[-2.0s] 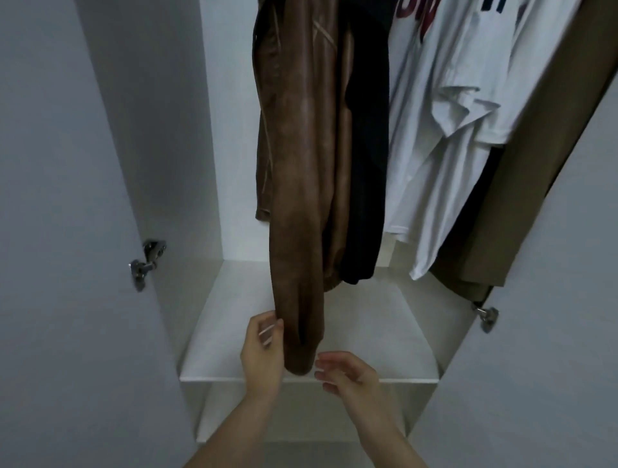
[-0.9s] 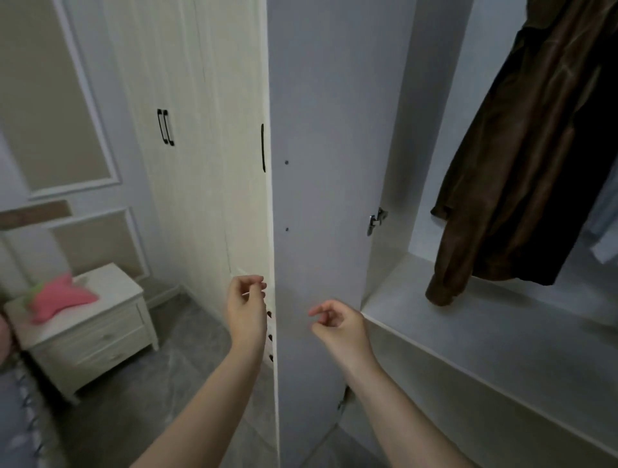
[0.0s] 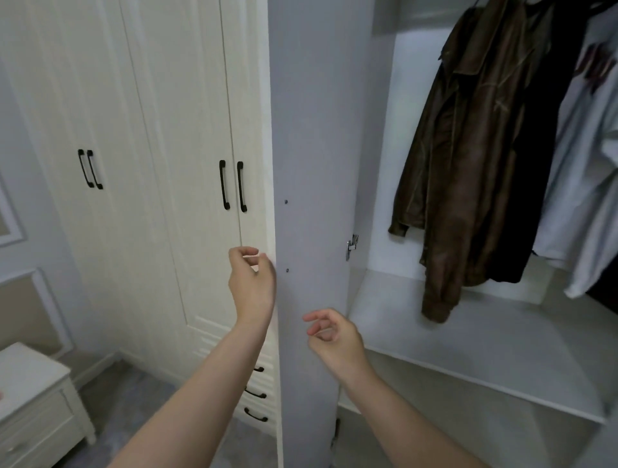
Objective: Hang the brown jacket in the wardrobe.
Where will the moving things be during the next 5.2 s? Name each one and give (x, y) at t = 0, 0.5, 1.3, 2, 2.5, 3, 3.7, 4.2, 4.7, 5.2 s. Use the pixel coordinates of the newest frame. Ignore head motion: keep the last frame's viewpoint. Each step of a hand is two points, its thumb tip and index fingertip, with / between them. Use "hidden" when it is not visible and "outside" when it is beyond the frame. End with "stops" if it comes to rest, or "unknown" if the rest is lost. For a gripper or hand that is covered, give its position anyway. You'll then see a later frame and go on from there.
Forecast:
left cream wardrobe door: (311, 212) (321, 201) (448, 172) (445, 158) (464, 152) (463, 163) stops
right cream wardrobe door: (606, 452) (606, 452) (606, 452) (606, 452) (606, 452) (606, 452) outside outside outside outside
left hand: (260, 256)/(257, 254) (274, 268)/(282, 254) (476, 266)/(477, 269) (488, 238)/(485, 237) (488, 239)/(485, 238) (589, 315)/(586, 323) outside outside (576, 257)/(550, 227) (524, 219)/(501, 207)
right hand: (313, 341)/(303, 324) (323, 346)/(328, 317) (481, 313)/(497, 287) (504, 301)/(508, 276) (514, 302)/(513, 279) outside outside outside (581, 271)/(575, 274) (528, 244)/(527, 258)

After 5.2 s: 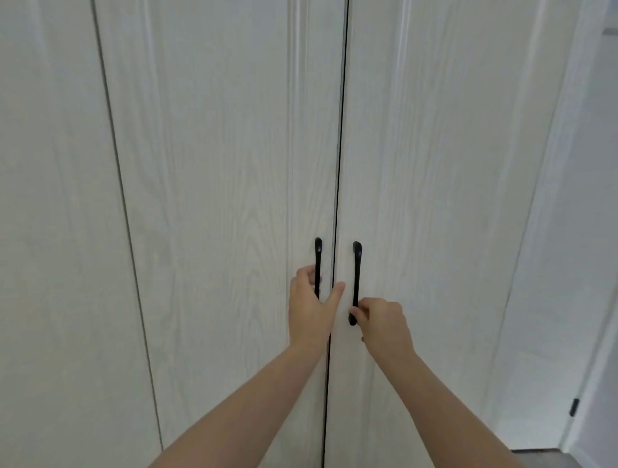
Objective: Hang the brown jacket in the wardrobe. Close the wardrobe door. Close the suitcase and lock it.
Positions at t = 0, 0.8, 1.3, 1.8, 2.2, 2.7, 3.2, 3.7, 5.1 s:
right cream wardrobe door: (435, 222) (422, 380) (422, 380) (422, 380) (422, 380) (422, 380) hidden hidden hidden
left hand: (343, 282)/(321, 268) (323, 299)/(307, 291) (338, 412)/(342, 411) outside outside outside outside outside outside
right hand: (354, 307)/(356, 325) (353, 319)/(354, 314) (366, 424)/(370, 418) outside outside unknown

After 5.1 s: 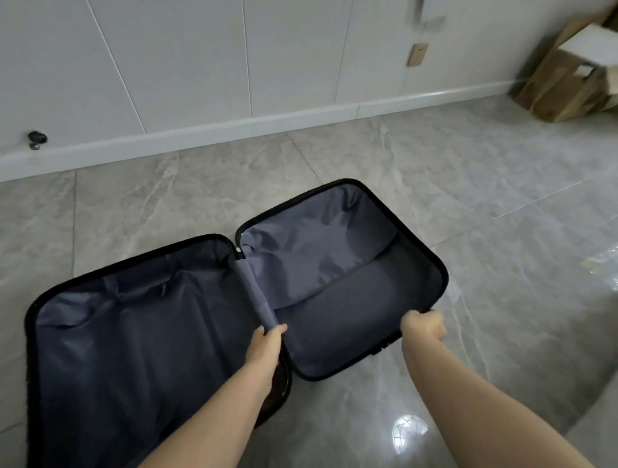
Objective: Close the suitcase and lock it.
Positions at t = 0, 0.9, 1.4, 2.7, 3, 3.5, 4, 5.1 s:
blue hard-shell suitcase: (261, 309) (207, 287) (214, 293) (275, 291) (283, 283) (308, 268) (315, 272) (279, 271)
left hand: (287, 324)/(275, 326) (41, 365)/(111, 350) (41, 374)/(58, 372) (82, 337)/(83, 320) (65, 336)/(73, 319) (201, 353)/(194, 320) (198, 350)/(204, 344) (234, 398)/(236, 398)
right hand: (417, 321)/(422, 318) (305, 350)/(313, 299) (313, 368)/(316, 355) (180, 399)/(194, 307) (275, 392)/(238, 319) (291, 366)/(276, 296) (308, 366)/(290, 309) (238, 364)/(234, 356)

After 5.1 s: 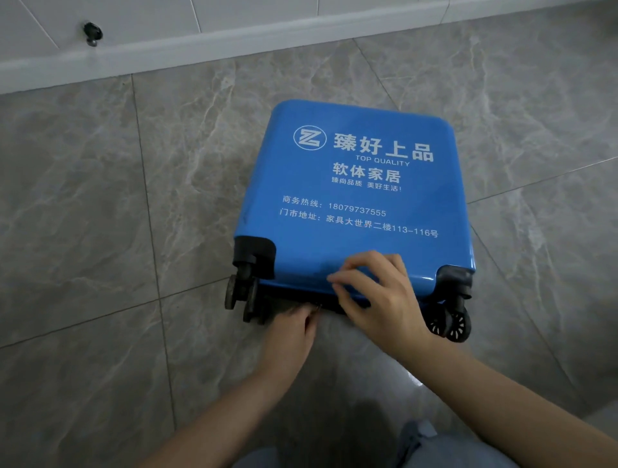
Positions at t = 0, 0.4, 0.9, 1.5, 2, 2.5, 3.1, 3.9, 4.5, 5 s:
blue hard-shell suitcase: (357, 198) (353, 204) (348, 201) (318, 200) (291, 203) (252, 231) (225, 240) (242, 264) (176, 226) (171, 230)
left hand: (318, 313)/(318, 313) (327, 313)/(320, 305) (470, 256)/(472, 251) (486, 261)/(458, 265) (417, 304)/(393, 301) (380, 265)/(375, 235) (400, 271)/(387, 247) (391, 374)/(391, 336) (289, 266)/(271, 224) (277, 284)/(259, 216)
right hand: (338, 282)/(333, 274) (324, 307)/(308, 313) (316, 317)/(315, 320) (364, 320)/(365, 321) (399, 283)/(404, 280) (316, 330)/(320, 334) (351, 324)/(360, 322) (388, 338)/(393, 343) (311, 286)/(319, 271) (291, 281)/(286, 273)

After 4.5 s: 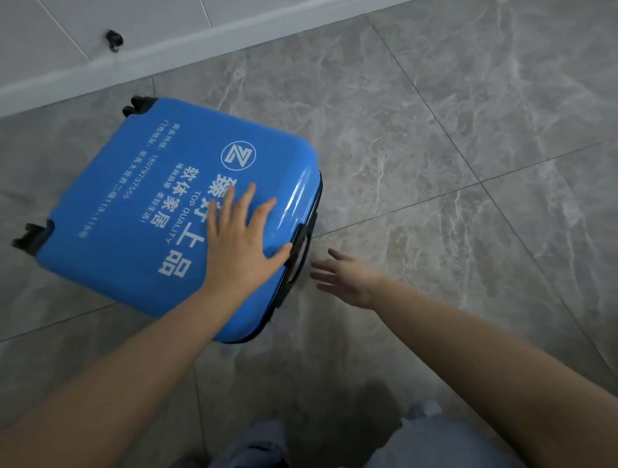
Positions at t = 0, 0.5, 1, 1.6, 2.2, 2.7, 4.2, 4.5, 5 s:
blue hard-shell suitcase: (188, 212) (184, 217) (258, 184) (290, 186) (293, 185) (295, 181) stops
left hand: (288, 244)/(270, 205) (279, 263)/(259, 197) (307, 264)/(319, 194) (298, 273)/(329, 225) (305, 278)/(328, 225) (308, 272)/(333, 222) (264, 281)/(244, 203) (271, 277)/(253, 203) (271, 276)/(253, 204)
right hand: (315, 266)/(326, 252) (296, 262)/(290, 254) (329, 290)/(325, 276) (398, 207)/(388, 203) (418, 225)/(412, 230) (334, 294)/(333, 295) (248, 309)/(249, 317) (282, 307)/(283, 312) (344, 285)/(346, 298)

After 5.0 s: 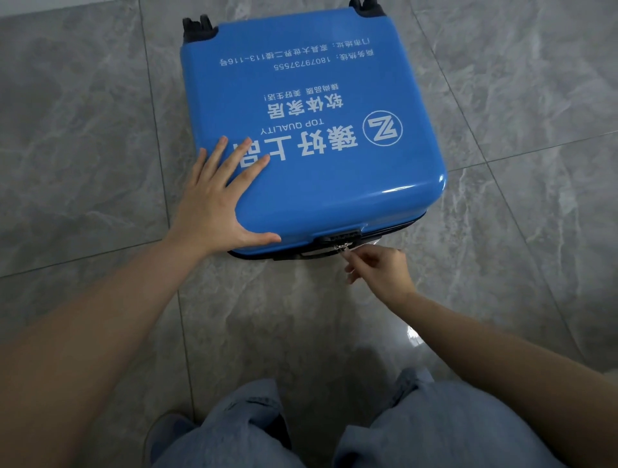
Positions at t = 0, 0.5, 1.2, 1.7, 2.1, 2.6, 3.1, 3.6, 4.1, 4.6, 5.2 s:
blue hard-shell suitcase: (311, 133) (309, 135) (351, 2) (417, 150) (513, 236) (474, 277) stops
left hand: (279, 235)/(263, 155) (277, 235)/(262, 155) (248, 86)/outside (378, 216)/(343, 94) (486, 364)/(531, 276) (526, 313)/(525, 315) (541, 300)/(522, 263) (519, 237)/(506, 230) (560, 191)/(510, 202) (517, 202)/(508, 200) (407, 236)/(373, 248)
right hand: (350, 251)/(350, 265) (346, 254)/(341, 242) (435, 132)/(433, 148) (560, 177)/(519, 215) outside (548, 314)/(592, 285) (557, 286)/(554, 274) (593, 263)/(563, 245) (558, 271)/(559, 256) (533, 302)/(551, 284) (521, 269)/(557, 289)

